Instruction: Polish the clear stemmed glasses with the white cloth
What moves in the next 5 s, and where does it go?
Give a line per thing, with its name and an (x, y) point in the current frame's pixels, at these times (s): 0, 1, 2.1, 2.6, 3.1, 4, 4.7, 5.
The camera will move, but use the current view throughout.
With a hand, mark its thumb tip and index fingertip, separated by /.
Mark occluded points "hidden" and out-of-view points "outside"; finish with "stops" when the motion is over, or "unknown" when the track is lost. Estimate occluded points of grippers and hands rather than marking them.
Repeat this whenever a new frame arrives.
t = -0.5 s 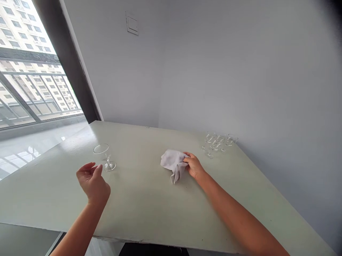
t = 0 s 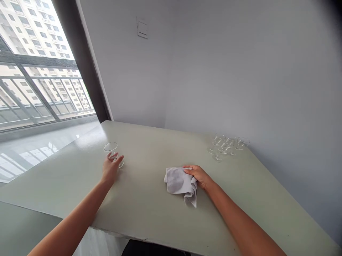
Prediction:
white cloth: (181, 183) (176, 165) (172, 174) (179, 176) (183, 176) (187, 166) (180, 156) (190, 169)
clear stemmed glass: (113, 154) (165, 158) (167, 164) (168, 169) (171, 166) (176, 164) (173, 164) (178, 167)
left hand: (123, 156)/(114, 152) (167, 161)/(164, 152) (167, 165)/(169, 159) (172, 168)/(168, 176) (173, 168)/(173, 170) (173, 165)/(172, 169) (173, 168)/(172, 165) (175, 170)/(179, 160)
right hand: (184, 170)/(184, 168) (177, 165)/(171, 156) (172, 171)/(168, 165) (183, 178)/(175, 172) (185, 176)/(176, 167) (192, 166)/(186, 169) (179, 160)/(174, 161) (186, 154)/(180, 158)

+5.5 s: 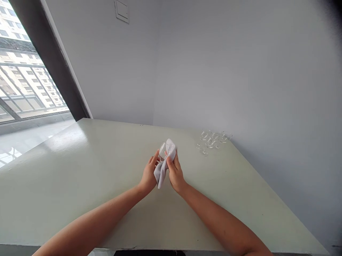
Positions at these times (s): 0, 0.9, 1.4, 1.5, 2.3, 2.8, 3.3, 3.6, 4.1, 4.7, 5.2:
white cloth: (165, 162) (164, 174) (162, 158) (158, 160) (172, 175) (155, 190) (155, 190) (155, 190) (155, 190) (155, 190) (185, 185)
clear stemmed glass: (164, 154) (156, 158) (147, 154) (146, 154) (149, 154) (144, 152) (202, 156) (231, 151) (220, 145) stops
left hand: (161, 166)/(158, 151) (160, 159)/(164, 156) (151, 151)/(152, 153) (152, 152)/(153, 155) (156, 156)/(152, 148) (156, 158)/(147, 147) (166, 170)/(165, 155) (162, 164)/(162, 158) (158, 161)/(159, 157) (153, 158)/(153, 156) (153, 157)/(153, 155)
right hand: (170, 157)/(170, 147) (163, 162)/(160, 168) (160, 168)/(156, 161) (156, 175)/(150, 169) (163, 161)/(158, 164) (161, 163)/(161, 159) (191, 161)/(189, 162) (220, 155)/(218, 159) (214, 152)/(215, 155) (160, 178)/(157, 170) (183, 179)/(180, 174)

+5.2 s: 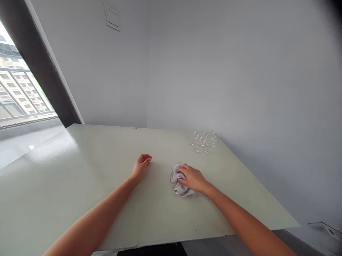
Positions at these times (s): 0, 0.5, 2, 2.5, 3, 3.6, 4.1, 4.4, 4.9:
white cloth: (182, 181) (189, 182) stops
clear stemmed glass: (209, 143) (209, 143) (209, 143) (209, 143) (209, 143) (209, 143) (213, 145) (210, 144) (197, 144)
clear stemmed glass: (199, 144) (200, 142) (114, 134) stops
clear stemmed glass: (194, 137) (194, 137) (194, 137) (196, 138) (157, 143) (109, 142) stops
left hand: (150, 158)/(150, 157) (150, 158)/(151, 157) (118, 137)/(117, 138) (113, 143)/(107, 138) (158, 151)/(158, 150) (116, 143)/(116, 143) (114, 143)/(112, 142) (113, 145)/(113, 146) (119, 151)/(117, 147)
right hand: (179, 176)/(177, 173) (194, 147)/(196, 147) (196, 152)/(196, 150) (189, 142)/(192, 139) (158, 152)/(157, 145) (186, 158)/(185, 155) (210, 154)/(213, 150) (205, 149)/(208, 149) (190, 150)/(191, 149)

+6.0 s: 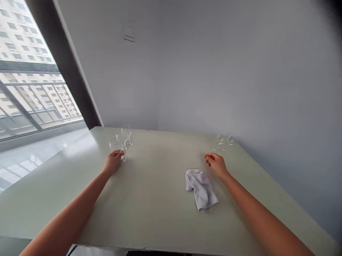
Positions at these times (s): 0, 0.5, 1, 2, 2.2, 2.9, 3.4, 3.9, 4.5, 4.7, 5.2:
white cloth: (201, 188) (201, 188) (201, 188) (201, 188) (201, 188) (201, 188) (201, 188) (201, 188) (193, 190) (167, 195) (161, 148)
clear stemmed glass: (219, 142) (219, 142) (164, 149) (112, 158) (113, 156) (112, 159) stops
clear stemmed glass: (231, 140) (231, 140) (231, 140) (230, 144) (230, 142) (194, 144) (117, 175) (99, 174) (103, 173) stops
left hand: (125, 152)/(123, 153) (112, 160)/(110, 154) (154, 165)/(154, 159) (120, 161)/(119, 161) (120, 160)/(120, 161) (101, 173)/(97, 165) (129, 181)/(131, 177) (110, 174)/(110, 173) (89, 195)/(86, 181) (106, 199)/(105, 188) (130, 200)/(131, 197)
right hand: (207, 158)/(205, 156) (212, 147)/(215, 146) (164, 157)/(162, 152) (224, 152)/(227, 149) (224, 150)/(229, 146) (189, 151)/(189, 149) (145, 191)/(140, 187) (193, 175)/(191, 175) (190, 192)/(186, 177) (167, 202)/(161, 185) (159, 149)/(158, 143)

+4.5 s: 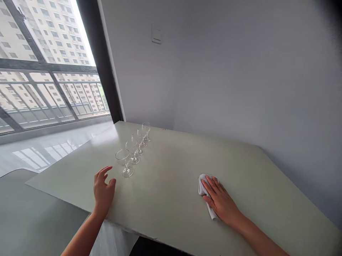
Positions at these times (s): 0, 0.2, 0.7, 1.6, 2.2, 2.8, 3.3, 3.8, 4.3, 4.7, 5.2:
white cloth: (207, 195) (180, 193) (177, 147) (235, 165) (194, 215) (280, 228) (205, 186) (201, 185) (204, 193) (190, 176) (190, 177)
left hand: (113, 178)/(112, 166) (127, 184)/(126, 175) (147, 190)/(147, 188) (149, 191)/(150, 188) (148, 190)/(149, 187) (154, 187)/(154, 184) (187, 165)/(184, 159) (182, 165)/(182, 161) (192, 171)/(189, 170) (171, 156)/(168, 161) (175, 158)/(172, 160)
right hand: (204, 196)/(201, 180) (179, 200)/(175, 183) (174, 148)/(174, 142) (232, 161)/(236, 157) (197, 224)/(191, 205) (290, 228)/(280, 213) (212, 177)/(206, 176) (206, 177)/(202, 170) (206, 182)/(200, 175) (215, 170)/(205, 166) (213, 174)/(210, 166)

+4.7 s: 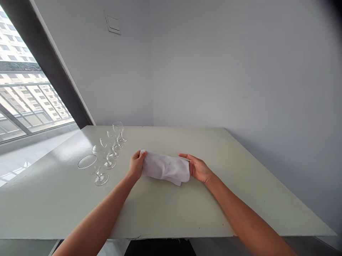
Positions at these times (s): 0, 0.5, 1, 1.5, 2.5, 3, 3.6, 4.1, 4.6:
white cloth: (166, 168) (166, 168) (167, 161) (169, 168) (186, 182) (190, 176) (195, 181) (199, 169) (163, 164)
clear stemmed glass: (94, 169) (94, 169) (94, 169) (94, 169) (94, 169) (94, 169) (114, 169) (157, 147) (154, 152)
left hand: (146, 153)/(144, 158) (150, 154)/(149, 157) (140, 150)/(140, 154) (146, 152)/(144, 154) (161, 173)/(163, 159) (85, 182)/(76, 177) (122, 174)/(116, 170) (158, 154)/(155, 150) (156, 157)/(146, 145)
right hand: (188, 156)/(180, 155) (186, 160)/(184, 154) (192, 159)/(190, 156) (196, 160)/(192, 155) (182, 167)/(181, 168) (192, 157)/(193, 156) (188, 163)/(189, 158) (200, 154)/(201, 152) (168, 151)/(166, 145)

